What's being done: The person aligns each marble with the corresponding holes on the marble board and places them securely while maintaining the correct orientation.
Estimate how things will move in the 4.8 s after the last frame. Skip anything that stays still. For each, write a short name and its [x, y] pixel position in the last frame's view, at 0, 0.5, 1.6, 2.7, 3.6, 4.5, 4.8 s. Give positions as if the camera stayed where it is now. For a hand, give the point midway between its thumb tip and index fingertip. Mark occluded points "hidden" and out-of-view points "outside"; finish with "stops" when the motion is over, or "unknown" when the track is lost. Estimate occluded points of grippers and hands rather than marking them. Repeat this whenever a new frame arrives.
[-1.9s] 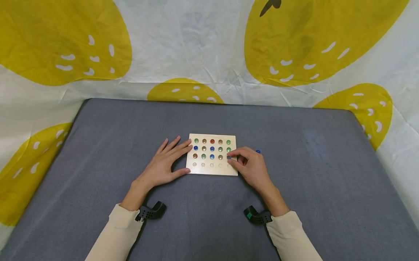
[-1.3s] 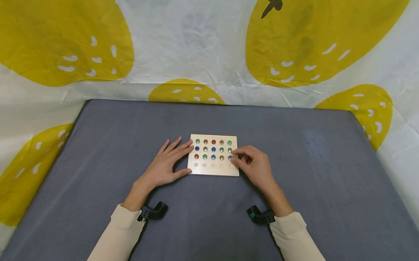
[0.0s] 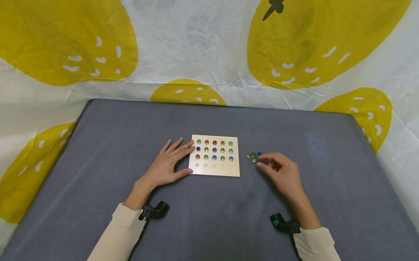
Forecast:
green glass marble: [253, 160] [253, 161] [251, 166] [252, 166] [247, 165] [232, 162] [226, 162]
right hand: [263, 162] [257, 163] [255, 168] [255, 168] [251, 165] [235, 164] [229, 164]

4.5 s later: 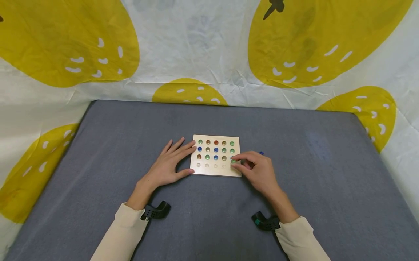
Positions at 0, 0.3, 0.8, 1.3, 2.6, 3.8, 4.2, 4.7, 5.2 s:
green glass marble: [233, 162] [227, 161] [216, 164] [209, 166] [200, 166] stops
right hand: [236, 163] [230, 163] [218, 165] [210, 167] [202, 168] [202, 166] [202, 167] [201, 167] [213, 161]

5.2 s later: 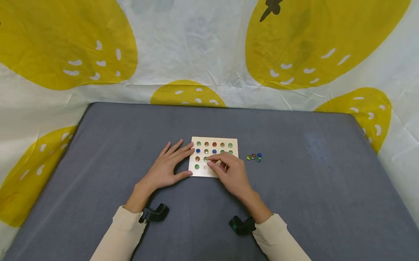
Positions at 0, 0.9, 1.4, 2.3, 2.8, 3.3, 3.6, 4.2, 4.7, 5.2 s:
right hand: [212, 163] [252, 154] [267, 154] [264, 161] [264, 162] [263, 162] [263, 162] [264, 161] stops

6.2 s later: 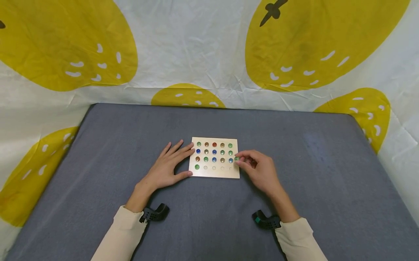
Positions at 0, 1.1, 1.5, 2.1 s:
green glass marble: [237, 158] [216, 161] [209, 163] [206, 163]
right hand: [241, 160] [218, 164] [212, 165] [208, 165]

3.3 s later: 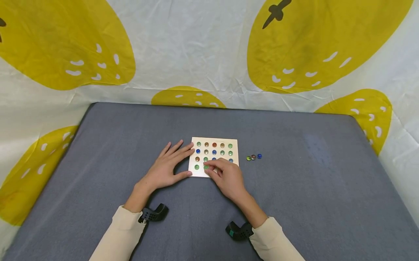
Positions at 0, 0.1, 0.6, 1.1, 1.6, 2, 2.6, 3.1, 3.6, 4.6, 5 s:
right hand: [208, 168] [208, 168] [208, 169] [209, 168] [214, 165] [231, 156] [258, 152] [263, 155] [258, 156] [258, 160] [259, 160]

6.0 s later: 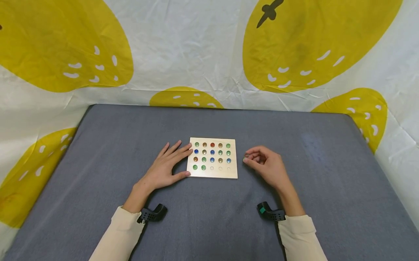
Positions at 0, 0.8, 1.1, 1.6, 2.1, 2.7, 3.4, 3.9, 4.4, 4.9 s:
amber glass marble: [246, 156] [230, 160] [225, 161] [216, 165] [213, 167] stops
right hand: [250, 158] [233, 163] [228, 164] [218, 168] [215, 169] [215, 169] [215, 169] [215, 169] [215, 169] [223, 164]

